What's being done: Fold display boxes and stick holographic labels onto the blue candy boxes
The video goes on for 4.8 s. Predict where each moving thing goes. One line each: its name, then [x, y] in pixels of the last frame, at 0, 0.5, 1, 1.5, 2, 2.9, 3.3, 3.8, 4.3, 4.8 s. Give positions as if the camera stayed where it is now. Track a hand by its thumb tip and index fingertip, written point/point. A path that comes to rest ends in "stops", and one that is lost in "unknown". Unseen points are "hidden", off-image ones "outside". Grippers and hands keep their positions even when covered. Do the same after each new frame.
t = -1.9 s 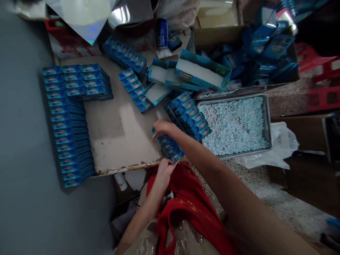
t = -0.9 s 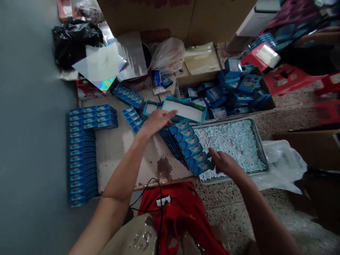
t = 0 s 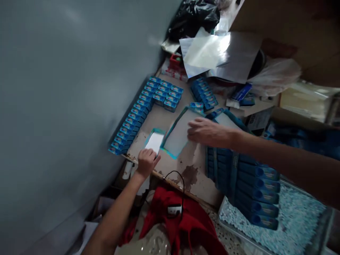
teal display box with white inside: [155, 143] [148, 138] stops
teal display box with white inside: [180, 133] [169, 140] [173, 140] [175, 138] [173, 144] [174, 141] stops
bunch of three blue candy boxes: [172, 101] [172, 101] [171, 102] [168, 108] [172, 130] stops
bunch of three blue candy boxes: [160, 95] [160, 95] [160, 95] [160, 95] [160, 95] [160, 95] [158, 98] [159, 97] [169, 148] [170, 147]
left hand: [160, 152]/[156, 159] [152, 155]/[152, 150] [173, 161]/[174, 153] [167, 154]/[174, 153] [168, 155]/[175, 153] [171, 153]/[175, 150] [166, 159]/[169, 155] [155, 162]/[158, 159] [159, 160]/[158, 149] [165, 156]/[165, 145]
right hand: [192, 139]/[195, 145] [168, 126]/[170, 117] [167, 111]/[169, 96] [169, 115]/[168, 96] [174, 138]/[172, 121] [161, 124]/[164, 107] [154, 102]/[159, 90] [152, 99]/[158, 84] [167, 157]/[163, 148] [171, 156]/[165, 151]

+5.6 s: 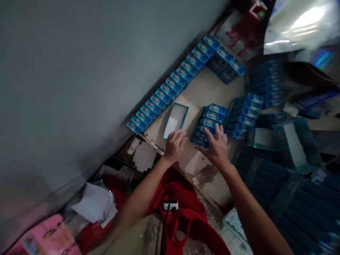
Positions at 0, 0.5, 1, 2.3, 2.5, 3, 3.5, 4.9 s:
bunch of three blue candy boxes: [139, 123] [141, 125] [139, 121] [179, 114] stops
bunch of three blue candy boxes: [154, 106] [154, 106] [154, 106] [153, 107] [156, 107] [152, 106] [171, 138] [174, 132]
left hand: [186, 137]/[186, 132] [141, 113]/[140, 109] [139, 115]/[141, 112] [155, 117]/[154, 114] [155, 96]/[153, 93] [153, 98]/[154, 96] [169, 151]/[168, 133] [161, 132]/[172, 133]
right hand: [199, 140]/[205, 127] [138, 135]/[151, 120] [136, 128]/[139, 113] [166, 127]/[169, 110] [152, 125]/[163, 108] [149, 115]/[156, 98] [166, 152]/[167, 141] [172, 95]/[179, 100]

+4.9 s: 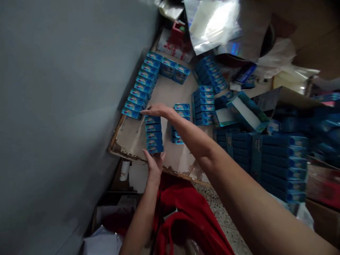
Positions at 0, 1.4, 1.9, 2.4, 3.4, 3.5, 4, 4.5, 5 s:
teal display box with white inside: [154, 137] [185, 121] [173, 129] [164, 135] [186, 160] stops
teal display box with white inside: [224, 117] [224, 117] [224, 117] [224, 117] [207, 115] [183, 124] [147, 138] stops
teal display box with white inside: [248, 113] [248, 113] [248, 113] [248, 113] [241, 99] [213, 89] [170, 118] [171, 118] [174, 115]
bunch of three blue candy boxes: [153, 123] [183, 111] [183, 123] [174, 134] [189, 147] stops
bunch of three blue candy boxes: [155, 144] [186, 131] [165, 132] [156, 135] [186, 169] stops
left hand: [143, 149]/[154, 145] [177, 113]/[168, 112] [185, 125]/[179, 121] [157, 129]/[150, 130] [202, 126]/[202, 132] [182, 136]/[183, 141] [156, 150]/[154, 148] [162, 124]/[164, 126] [165, 127]/[167, 126]
right hand: [139, 113]/[149, 114] [203, 129]/[193, 128] [184, 131]/[174, 133] [174, 132]/[174, 131] [223, 103]/[216, 106] [200, 105]/[191, 108] [164, 125]/[160, 125] [175, 123]/[169, 125] [180, 120]/[176, 123]

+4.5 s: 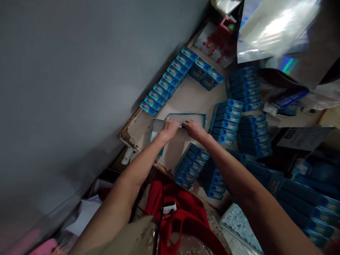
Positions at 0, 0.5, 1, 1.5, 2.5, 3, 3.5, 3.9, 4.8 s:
teal display box with white inside: [157, 135] [157, 135] [148, 143] [144, 138] stops
teal display box with white inside: [186, 122] [190, 120] [191, 121] [191, 121] [181, 127] [190, 120] [189, 113] [189, 113] [199, 115]
bunch of three blue candy boxes: [153, 102] [153, 102] [152, 103] [154, 104] [187, 112] [198, 106] [202, 105] stops
bunch of three blue candy boxes: [167, 84] [167, 84] [167, 84] [167, 84] [167, 84] [167, 84] [167, 84] [163, 81] [190, 125]
left hand: [175, 126]/[176, 128] [177, 131]/[179, 129] [142, 143]/[141, 138] [142, 137]/[134, 131] [177, 127]/[182, 127] [183, 132]/[183, 134] [162, 82]/[162, 76] [164, 75]/[165, 73] [187, 132]/[187, 118]
right hand: [188, 128]/[182, 128] [194, 127]/[189, 128] [146, 112]/[154, 97] [146, 110]/[153, 97] [184, 120]/[198, 95] [195, 114]/[201, 94] [162, 93]/[175, 76] [157, 89]/[166, 72] [188, 132]/[187, 121]

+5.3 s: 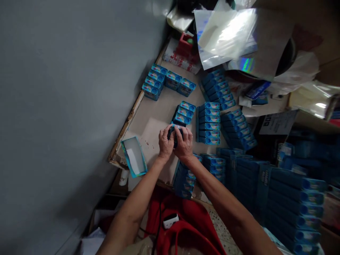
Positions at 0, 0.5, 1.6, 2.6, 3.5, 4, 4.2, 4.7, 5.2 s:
teal display box with white inside: [134, 157] [134, 157] [145, 136] [146, 141] stops
bunch of three blue candy boxes: [153, 84] [153, 84] [152, 89] [140, 128] stops
blue candy box: [186, 87] [186, 87] [186, 87] [186, 87] [186, 87] [182, 88] [185, 90] [171, 86] [153, 90]
blue candy box: [173, 80] [173, 80] [173, 80] [173, 80] [173, 80] [173, 80] [173, 80] [173, 80] [153, 83]
left hand: [174, 132]/[173, 127] [172, 127]/[166, 122] [142, 141]/[138, 133] [139, 142]/[134, 131] [143, 143]/[142, 136] [132, 143]/[129, 137] stops
right hand: [175, 141]/[175, 129] [174, 139]/[176, 123] [147, 93]/[151, 78] [147, 134]/[132, 119] [145, 134]/[130, 121] [174, 93]/[183, 77] [181, 91]/[188, 88] [166, 86]/[177, 70] [152, 96]/[151, 80]

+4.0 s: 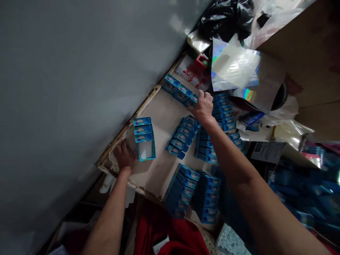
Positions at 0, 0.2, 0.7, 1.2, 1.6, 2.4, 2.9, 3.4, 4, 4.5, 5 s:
teal display box with white inside: [146, 145] [146, 145] [146, 145] [146, 145] [146, 145] [146, 145] [149, 148] [150, 138] [148, 135] stops
blue candy box: [192, 101] [193, 103] [182, 96] [163, 97] [166, 97] [151, 168] [148, 163] [148, 158] [149, 152] stops
blue candy box: [182, 94] [182, 94] [182, 94] [165, 90] [167, 92] [151, 162] [147, 158] [148, 152] [149, 146] stops
blue candy box: [171, 84] [171, 84] [171, 84] [171, 84] [169, 86] [150, 155] [147, 153] [148, 145] [148, 139] stops
left hand: [129, 147]/[127, 140] [129, 147]/[126, 141] [128, 147]/[125, 141] [128, 148]/[127, 142] [129, 148]/[127, 142] [133, 171]/[131, 158] [144, 167]/[141, 154] [140, 143]/[139, 140] [141, 173]/[130, 162] [176, 205]/[179, 207] [153, 216]/[143, 207]
right hand: [183, 104]/[195, 91] [190, 104]/[196, 102] [177, 96]/[190, 84] [162, 103]/[164, 87] [161, 94]/[166, 74] [150, 173]/[141, 167] [147, 166]/[139, 154] [141, 161]/[141, 141] [173, 233]/[168, 224] [203, 181]/[199, 175] [192, 159]/[190, 163]

